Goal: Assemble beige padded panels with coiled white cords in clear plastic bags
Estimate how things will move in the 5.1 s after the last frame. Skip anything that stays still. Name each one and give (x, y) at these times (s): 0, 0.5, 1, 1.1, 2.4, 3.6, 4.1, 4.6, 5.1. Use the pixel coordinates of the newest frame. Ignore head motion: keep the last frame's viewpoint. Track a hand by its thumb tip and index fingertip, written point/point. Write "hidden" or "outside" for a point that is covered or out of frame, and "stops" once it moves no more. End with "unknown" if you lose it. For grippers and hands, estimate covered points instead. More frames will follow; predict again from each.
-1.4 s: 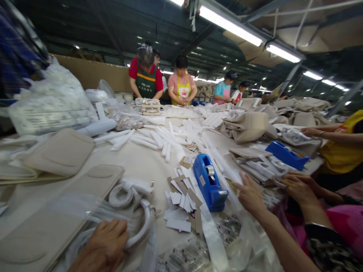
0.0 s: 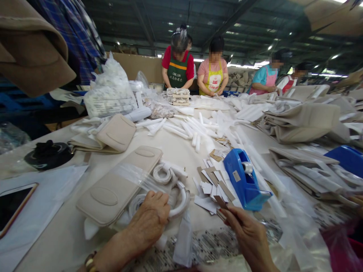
small brown and white cardboard strip: (221, 202) (186, 231) (171, 203) (171, 202) (163, 212) stops
left hand: (167, 214)/(167, 218) (167, 215)/(165, 216) (163, 214)/(162, 215) (163, 212)/(163, 215) (159, 215)/(164, 211) (163, 211)/(160, 226) (162, 220)/(162, 233) (156, 234)/(167, 223) (162, 213)/(162, 215)
right hand: (220, 213)/(219, 217) (187, 238)/(193, 249) (172, 216)/(171, 220) (169, 215)/(169, 215) (163, 214)/(163, 224) (165, 217)/(164, 222) (164, 215)/(166, 224) stops

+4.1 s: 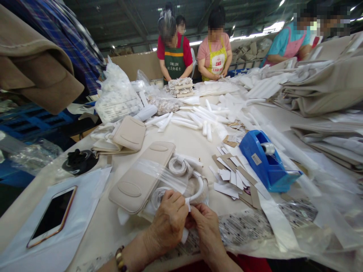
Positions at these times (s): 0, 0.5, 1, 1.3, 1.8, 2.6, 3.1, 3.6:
left hand: (184, 208)/(186, 220) (181, 222)/(189, 211) (184, 203)/(184, 205) (184, 201)/(184, 204) (183, 200)/(186, 205) (185, 201)/(187, 206) (185, 203)/(187, 208) (183, 204)/(186, 209)

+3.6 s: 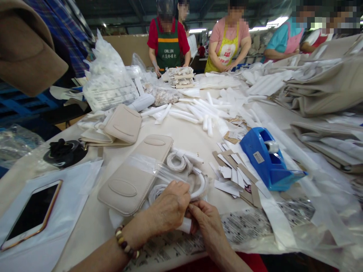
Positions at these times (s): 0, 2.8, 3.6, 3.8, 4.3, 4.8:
left hand: (182, 202)/(186, 207) (184, 201)/(186, 207) (185, 199)/(186, 202) (183, 198)/(184, 202) (182, 196)/(182, 202) (183, 192)/(186, 197)
right hand: (188, 203)/(190, 215) (199, 215)/(197, 222) (189, 200)/(190, 212) (188, 200)/(190, 210) (188, 202)/(190, 211) (191, 204)/(190, 211)

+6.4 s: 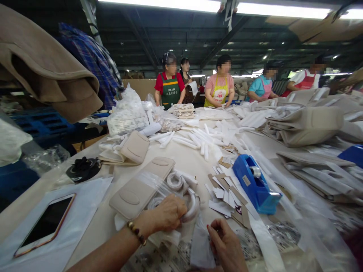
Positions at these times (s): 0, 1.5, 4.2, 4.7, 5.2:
beige padded panel bundle with coiled white cords: (154, 190) (153, 196) (146, 194) stops
small brown and white cardboard strip: hidden (185, 214) hidden hidden (165, 220)
paper hang tags with string: hidden hidden (217, 181) (217, 205) (218, 218)
small clear plastic bag: (201, 244) hidden (213, 199) (205, 203) (207, 202)
left hand: (177, 222)/(178, 221) (181, 222)/(183, 226) (205, 194)/(204, 180) (205, 204)/(207, 212) (213, 229)/(221, 234)
right hand: (210, 226)/(212, 234) (195, 223)/(186, 222) (233, 175)/(230, 176) (228, 190)/(226, 196) (233, 178)/(223, 187)

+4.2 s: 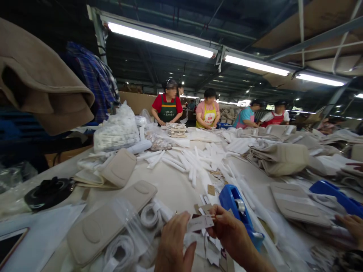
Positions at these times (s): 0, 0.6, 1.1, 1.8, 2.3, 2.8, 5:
paper hang tags with string: (200, 223) (199, 255) outside (181, 268) (185, 270) (193, 257) hidden
small clear plastic bag: (196, 240) (188, 247) (188, 242) stops
left hand: (187, 238)/(188, 219) (186, 252)/(187, 262) outside outside/(183, 264) outside outside outside/(202, 254)
right hand: (216, 218)/(213, 218) (210, 237)/(208, 243) (215, 223)/(206, 233) (221, 245)/(215, 224) (208, 231)/(210, 233) (214, 230)/(214, 229) (197, 260)/(191, 265)

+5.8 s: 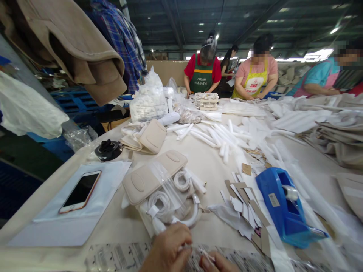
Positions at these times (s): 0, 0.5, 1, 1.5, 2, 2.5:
paper hang tags with string: (203, 255) hidden hidden hidden (180, 241) (181, 245)
left hand: (189, 246)/(192, 252) (181, 216)/(183, 222) (182, 217)/(185, 222) (181, 216)/(183, 215) (174, 220)/(177, 221) (178, 234)/(179, 228)

